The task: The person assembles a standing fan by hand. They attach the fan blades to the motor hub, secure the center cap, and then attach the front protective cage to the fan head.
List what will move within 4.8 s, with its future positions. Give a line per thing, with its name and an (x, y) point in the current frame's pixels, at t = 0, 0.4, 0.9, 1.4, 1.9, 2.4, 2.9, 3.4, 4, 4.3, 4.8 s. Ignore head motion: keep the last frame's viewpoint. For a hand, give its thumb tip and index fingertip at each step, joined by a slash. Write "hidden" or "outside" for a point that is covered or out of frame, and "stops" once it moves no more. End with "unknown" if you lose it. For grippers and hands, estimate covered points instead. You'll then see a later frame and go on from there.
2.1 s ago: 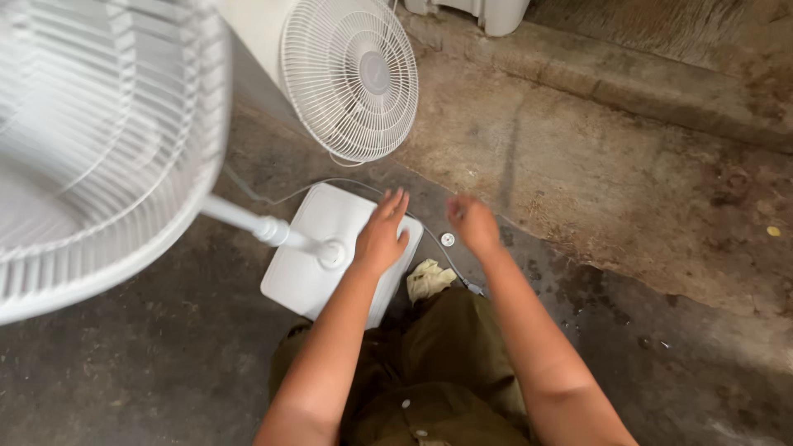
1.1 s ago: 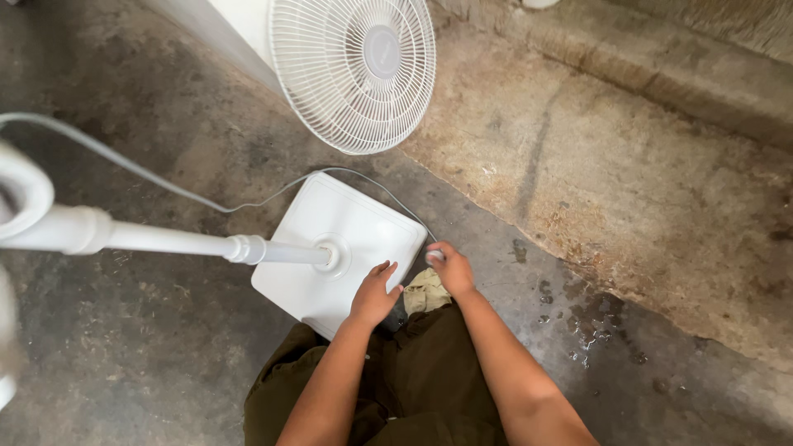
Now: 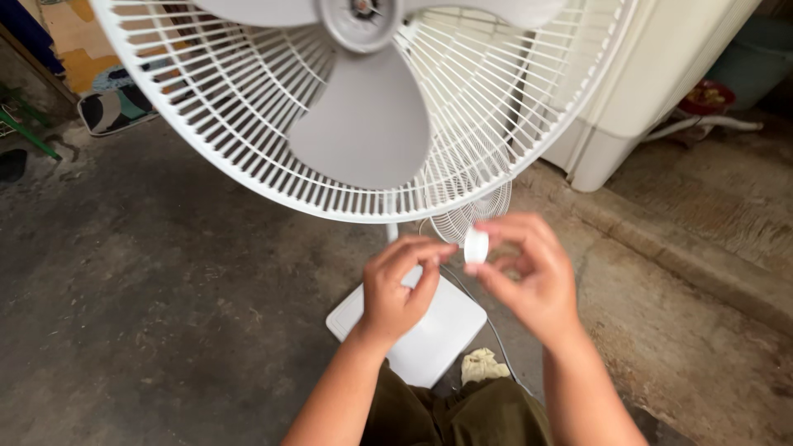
small white blade cap: (476, 245) (373, 6) (343, 10) (351, 13) (300, 22) (314, 19) (337, 15) (307, 19) (332, 20) (310, 26) (336, 24)
left hand: (436, 255)/(449, 248) (390, 73)/outside (402, 71)/outside (398, 67)/outside (403, 69)/outside (406, 69)/outside (399, 66)/outside (399, 71)/outside (404, 72)/outside stops
right hand: (470, 265)/(478, 225) (393, 40)/outside (385, 46)/(374, 4) (386, 47)/(409, 6) (381, 51)/(357, 16) (388, 34)/(366, 3) (367, 46)/(411, 16) (372, 52)/(351, 16) (386, 38)/(397, 12) (388, 59)/(352, 29) (380, 36)/(409, 14)

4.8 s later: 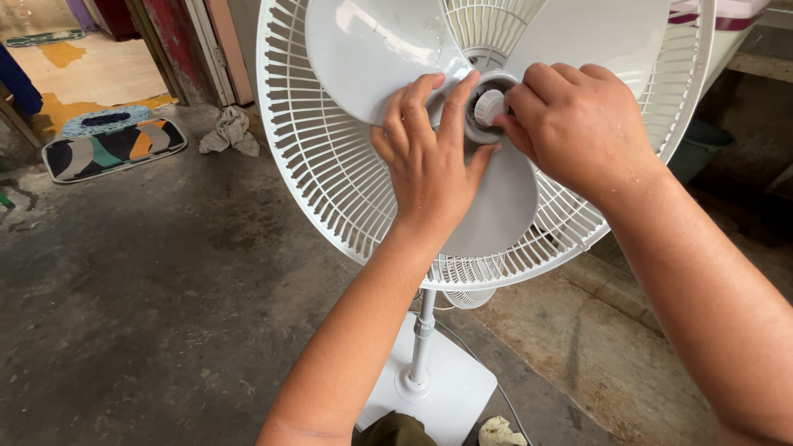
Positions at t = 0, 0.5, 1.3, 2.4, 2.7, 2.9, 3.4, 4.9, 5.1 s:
left hand: (496, 145)/(473, 78) (490, 145)/(471, 80) (474, 148)/(474, 75) (490, 130)/(496, 91) (492, 127)/(488, 84) (494, 124)/(483, 90) (496, 127)/(508, 96) (492, 129)/(503, 78) (484, 132)/(509, 69)
right hand: (494, 116)/(523, 103) (491, 125)/(486, 93) (480, 126)/(512, 98) (522, 124)/(495, 66) (514, 122)/(496, 61) (512, 115)/(495, 64) (503, 100)/(494, 68) (503, 101)/(496, 76) (501, 105)/(504, 89)

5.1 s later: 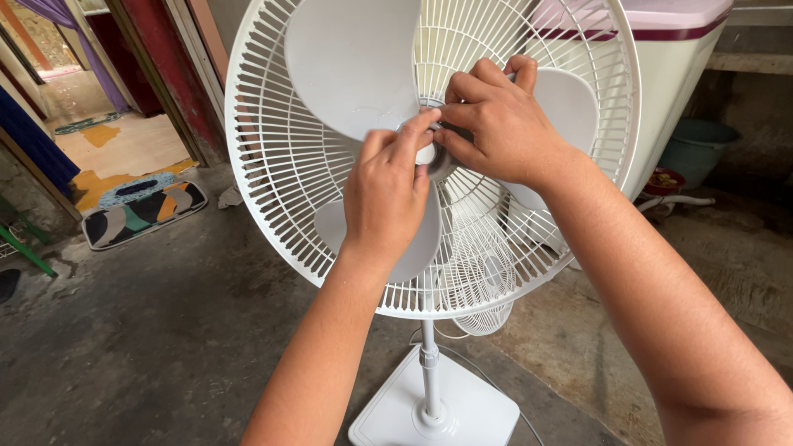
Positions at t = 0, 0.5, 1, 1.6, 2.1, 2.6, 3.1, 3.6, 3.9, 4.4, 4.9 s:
small white blade cap: (424, 152) (423, 153) (424, 151) (421, 152) (423, 155) (415, 151) (415, 151) (415, 151) (415, 151) (453, 145) (436, 92)
grey three-blade fan propeller: (424, 147) (424, 151) (426, 149) (422, 152) (418, 152) (418, 152) (418, 152) (418, 152) (418, 152) (447, 142) (433, 86)
left hand: (427, 166)/(434, 112) (430, 165)/(423, 116) (432, 164)/(404, 119) (431, 166)/(417, 123) (431, 174)/(426, 129) (536, 216)/(520, 187) (472, 208)/(481, 197) (518, 317)/(536, 272) (494, 255)/(466, 227) (449, 158)/(437, 136) (444, 135)/(428, 112)
right hand: (442, 139)/(444, 125) (442, 137)/(433, 115) (442, 137)/(432, 114) (442, 141)/(435, 119) (476, 133)/(462, 126) (541, 167)/(527, 146) (702, 263)/(699, 229) (684, 275)/(692, 250) (565, 213)/(562, 173) (460, 139)/(450, 114) (468, 127)/(446, 94)

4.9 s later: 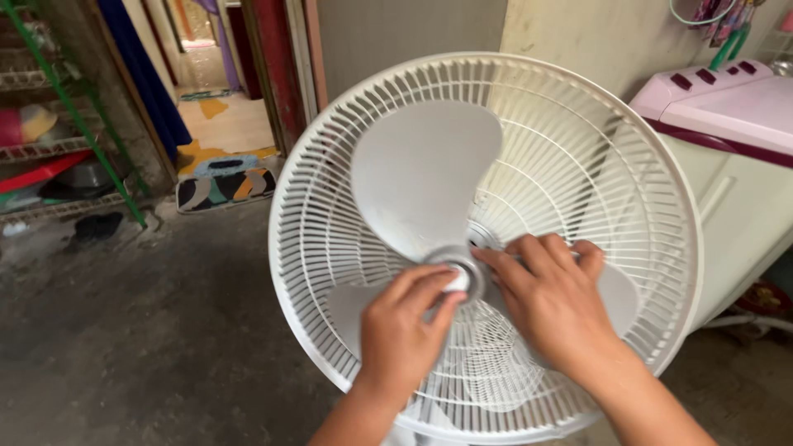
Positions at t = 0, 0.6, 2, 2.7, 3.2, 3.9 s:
small white blade cap: (455, 279) (425, 289) (431, 301) (426, 293) (431, 296) (433, 305)
grey three-blade fan propeller: (454, 273) (422, 279) (430, 292) (425, 287) (426, 289) (431, 298)
left hand: (463, 295)/(453, 272) (433, 311)/(436, 286) (430, 312)/(447, 292) (438, 310)/(420, 307) (440, 314)/(434, 286) (435, 326)/(435, 296)
right hand: (493, 285)/(479, 250) (456, 299)/(467, 275) (457, 294)/(466, 280) (451, 293)/(462, 282) (453, 295)/(468, 284) (454, 299)/(469, 288)

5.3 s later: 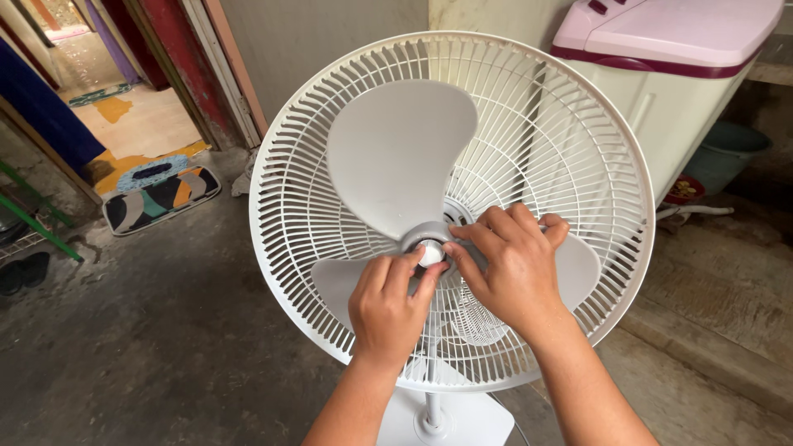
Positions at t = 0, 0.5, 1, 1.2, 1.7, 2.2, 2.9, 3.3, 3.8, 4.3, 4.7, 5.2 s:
left hand: (440, 265)/(421, 250) (438, 270)/(416, 258) (428, 276)/(433, 258) (438, 269)/(418, 258) (440, 270)/(417, 254) (439, 279)/(420, 263) (436, 274)/(421, 254) (435, 276)/(430, 260) (444, 281)/(404, 267) (426, 280)/(420, 267) (431, 276)/(422, 261) (432, 275)/(425, 260)

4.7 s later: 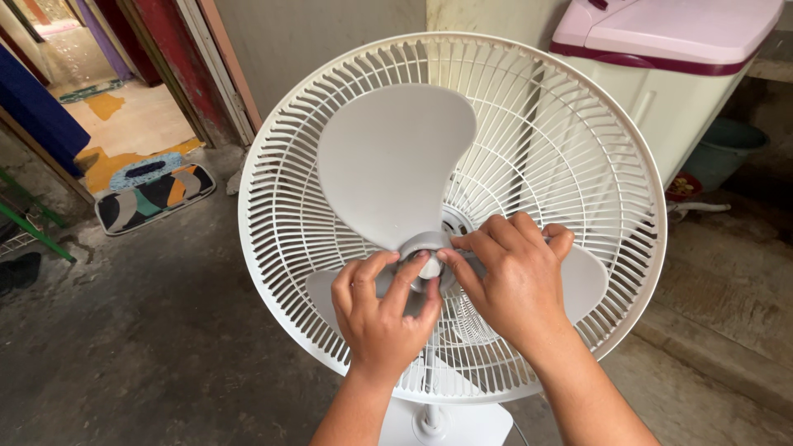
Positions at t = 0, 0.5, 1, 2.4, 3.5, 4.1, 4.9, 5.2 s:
right hand: (442, 255)/(462, 250) (443, 256)/(462, 247) (444, 257)/(462, 248) (470, 262)/(464, 251) stops

